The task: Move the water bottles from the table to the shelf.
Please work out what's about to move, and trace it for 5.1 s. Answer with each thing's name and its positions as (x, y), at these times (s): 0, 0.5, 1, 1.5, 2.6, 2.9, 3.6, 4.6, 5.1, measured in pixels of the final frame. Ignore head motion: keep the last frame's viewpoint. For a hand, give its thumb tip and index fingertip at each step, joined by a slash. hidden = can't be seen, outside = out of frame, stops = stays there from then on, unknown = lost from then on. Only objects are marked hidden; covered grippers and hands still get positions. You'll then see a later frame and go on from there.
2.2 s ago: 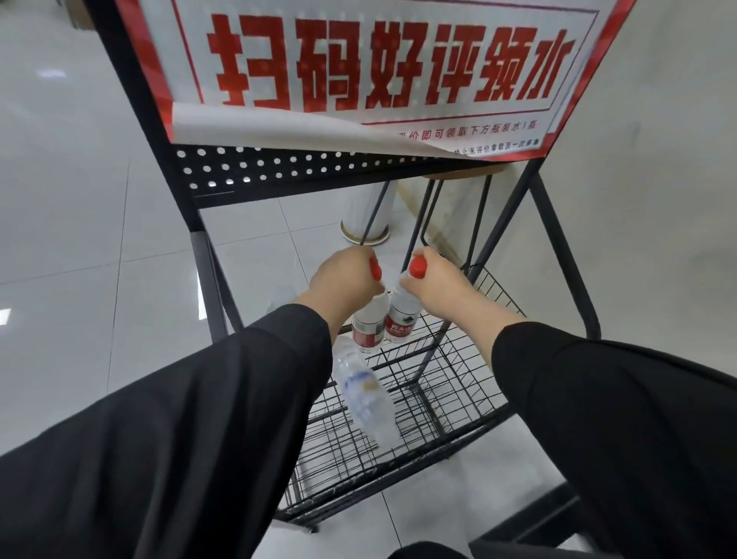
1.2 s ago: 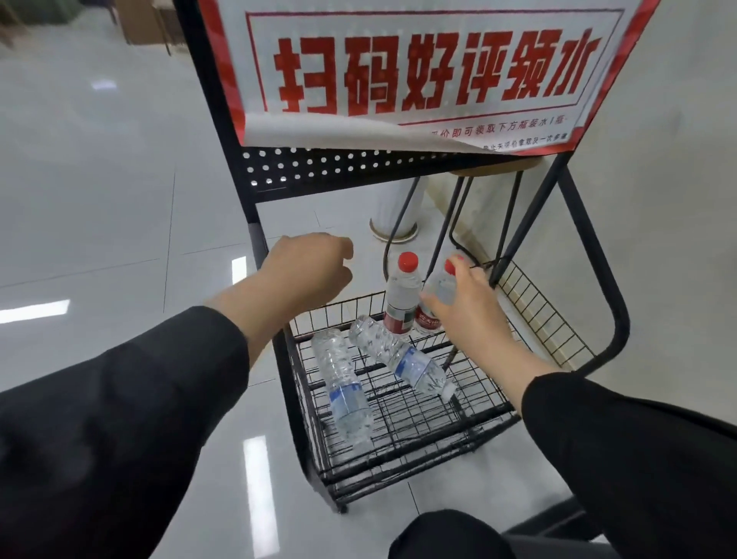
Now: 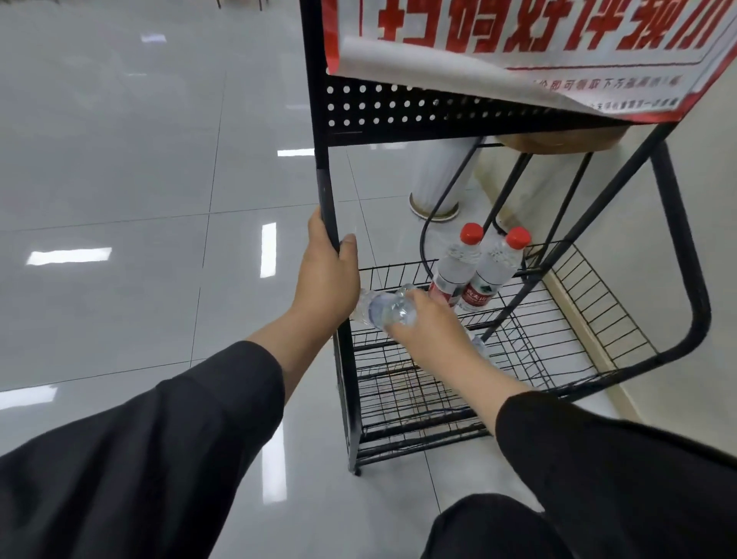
blue-label water bottle: (383, 309) (360, 295) (363, 278) (365, 268) stops
blue-label water bottle: (474, 346) (474, 346) (474, 346) (434, 325) (395, 282) (386, 279) stops
right hand: (386, 321)/(403, 297) (350, 248)/(353, 250) (348, 267)/(364, 233) (452, 366)/(465, 339) (398, 249)/(410, 239) (386, 248)/(395, 229) (386, 262)/(403, 224) (384, 257)/(400, 226) (388, 252)/(408, 241)

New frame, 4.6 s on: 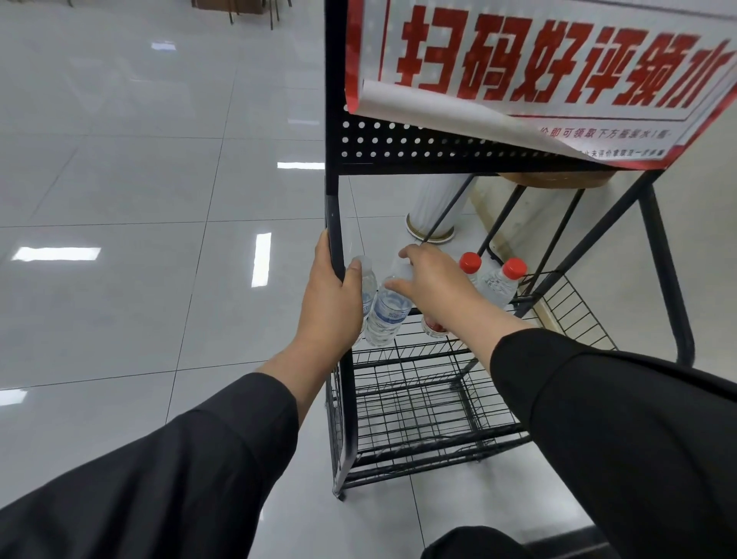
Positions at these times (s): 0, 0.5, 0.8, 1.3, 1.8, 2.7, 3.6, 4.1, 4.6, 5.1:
red-capped water bottle: (454, 293) (454, 293) (454, 293) (454, 293) (446, 299) (419, 302) (424, 307) stops
red-capped water bottle: (497, 288) (497, 288) (497, 288) (497, 288) (497, 288) (497, 288) (497, 288) (479, 301) (458, 299) (456, 299)
right hand: (385, 282)/(402, 252) (390, 277)/(408, 266) (389, 275)/(403, 261) (384, 287)/(408, 258) (462, 270)/(475, 262) (420, 272)/(438, 253) (451, 228)/(464, 227) (491, 270)/(504, 268) (464, 267)/(472, 260) (459, 269)/(479, 255)

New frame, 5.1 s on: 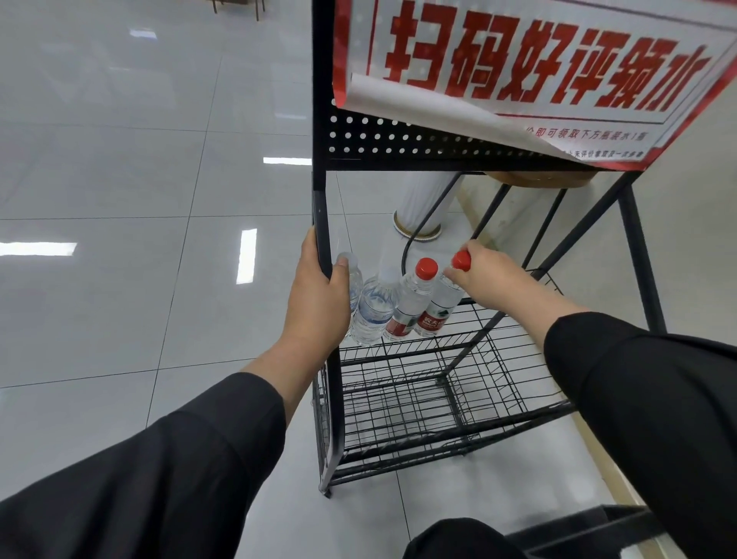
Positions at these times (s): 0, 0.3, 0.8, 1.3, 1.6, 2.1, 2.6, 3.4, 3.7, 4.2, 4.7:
blue-label water bottle: (354, 286) (354, 286) (354, 286) (354, 286) (354, 286) (354, 286) (353, 293) (354, 292) (347, 302) stops
left hand: (340, 253)/(319, 222) (342, 255)/(321, 224) (338, 254)/(321, 221) (339, 255)/(322, 219) (339, 255)/(321, 220) (341, 248)/(323, 221) (329, 249)/(324, 222) (329, 248)/(321, 222) (331, 247)/(323, 221) (427, 255)/(417, 221) unknown
right hand: (446, 267)/(465, 253) (466, 240)/(476, 233) (374, 277)/(391, 262) (375, 275)/(388, 259) (377, 291)/(389, 267) (359, 274)/(377, 241) (343, 265)/(345, 255) (341, 268)/(340, 252) (359, 245)/(356, 223) (554, 243)/(549, 228) unknown

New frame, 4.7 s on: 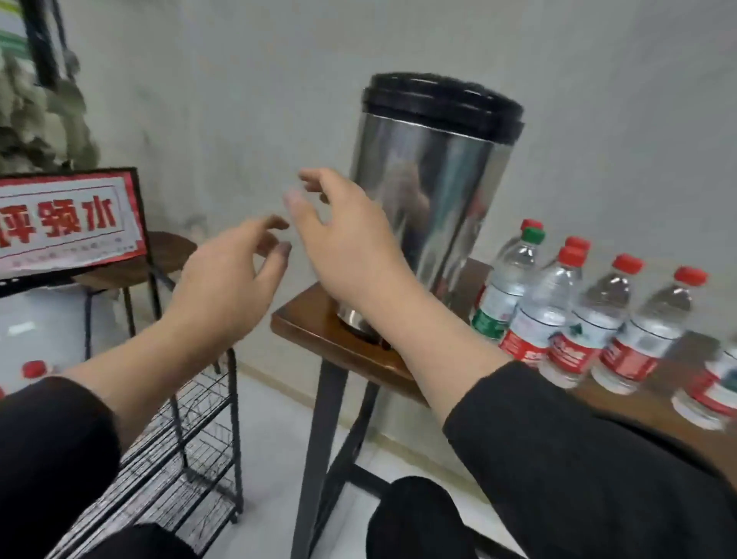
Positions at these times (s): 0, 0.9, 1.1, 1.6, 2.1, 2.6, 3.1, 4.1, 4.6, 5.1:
red-capped water bottle: (541, 311) (541, 311) (542, 323) (567, 305) (84, 349) outside outside outside outside outside
red-capped water bottle: (590, 324) (590, 324) (592, 327) (649, 313) (226, 355) (42, 413) outside outside outside outside
left hand: (283, 244)/(284, 226) (600, 284)/(563, 246) (599, 261)/(574, 241) (612, 223)/(566, 219) (135, 226)/(85, 214) outside outside outside outside (36, 311)/(46, 302)
right hand: (291, 191)/(301, 173) (619, 279)/(643, 268) (620, 270)/(627, 267) (663, 228)/(661, 232) (159, 275)/(222, 279) (8, 386)/(33, 372) outside outside outside (137, 310)/(151, 308)

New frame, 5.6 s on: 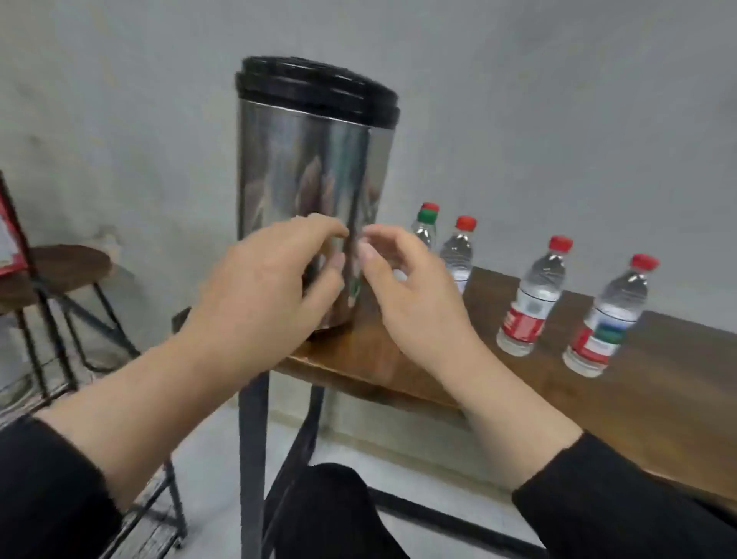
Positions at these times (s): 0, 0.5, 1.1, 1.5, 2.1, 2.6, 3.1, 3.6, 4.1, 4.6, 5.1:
red-capped water bottle: (533, 297) (533, 297) (545, 300) (553, 302) (178, 412) outside outside outside outside outside outside
red-capped bottle with landscape label: (610, 317) (610, 317) (613, 319) (605, 317) (293, 402) (19, 425) outside outside outside outside outside
left hand: (337, 251)/(342, 235) (525, 283)/(525, 249) (573, 257)/(559, 247) (582, 259)/(557, 254) (216, 315)/(179, 316) outside outside outside outside outside outside
right hand: (362, 247)/(358, 233) (637, 253)/(659, 237) (622, 264)/(638, 267) (615, 257)/(632, 264) (241, 337)/(279, 330) outside outside outside outside outside outside

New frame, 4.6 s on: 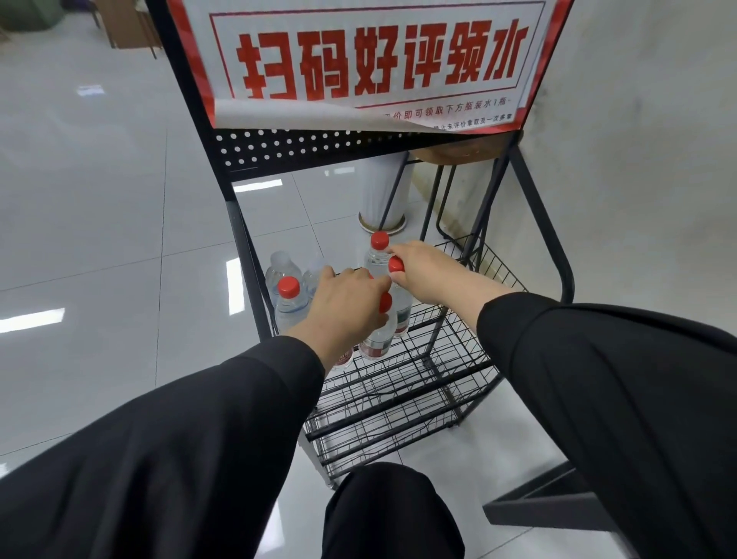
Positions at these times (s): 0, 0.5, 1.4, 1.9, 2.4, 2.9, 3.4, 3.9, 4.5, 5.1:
red-capped water bottle: (379, 325) (367, 313) (366, 306) (369, 312) stops
left hand: (386, 311)/(376, 289) (369, 283)/(360, 273) (367, 257)/(357, 244) (423, 206)/(415, 183) unknown
right hand: (389, 272)/(387, 244) (398, 271)/(387, 248) (401, 265)/(396, 236) (471, 256)/(473, 220) unknown

